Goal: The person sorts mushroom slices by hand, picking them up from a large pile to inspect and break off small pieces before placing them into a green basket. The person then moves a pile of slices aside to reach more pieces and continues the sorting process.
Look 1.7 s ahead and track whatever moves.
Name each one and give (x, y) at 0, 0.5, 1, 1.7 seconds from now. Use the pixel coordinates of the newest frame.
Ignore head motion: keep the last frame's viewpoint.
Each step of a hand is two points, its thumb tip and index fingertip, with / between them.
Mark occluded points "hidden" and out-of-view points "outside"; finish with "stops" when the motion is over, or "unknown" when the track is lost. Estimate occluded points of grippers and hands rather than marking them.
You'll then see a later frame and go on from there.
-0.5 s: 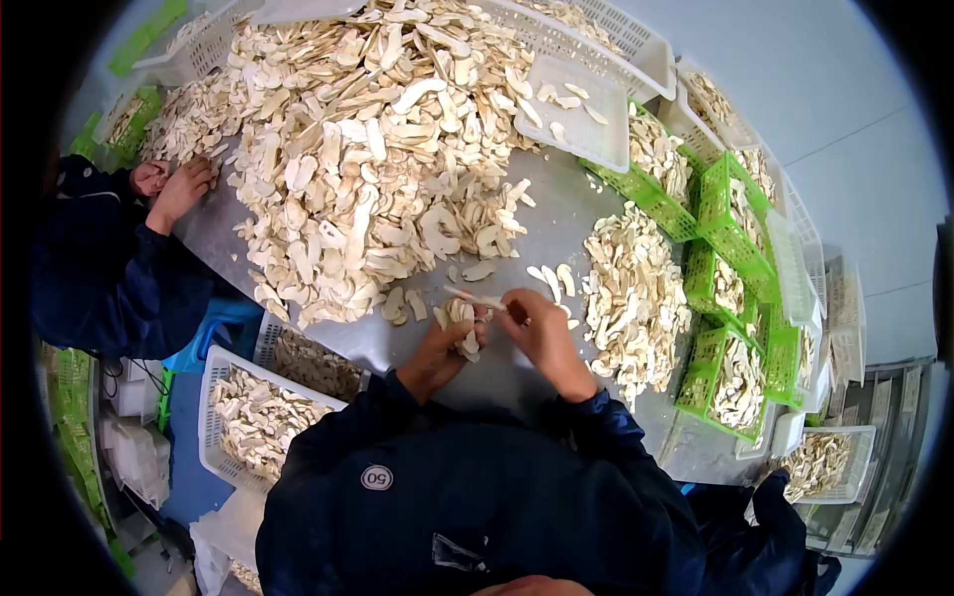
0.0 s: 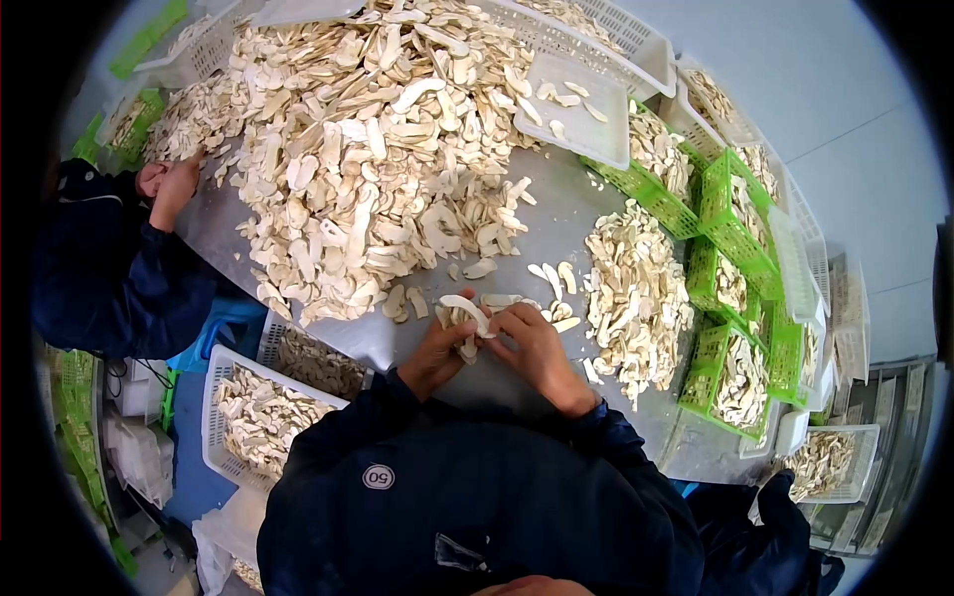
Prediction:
small pale mushroom slice: hidden hidden (487, 241) (500, 259)
right hand: (491, 338)/(495, 329) (501, 340)/(503, 327) (494, 247)/(491, 229) (504, 270)/(507, 252)

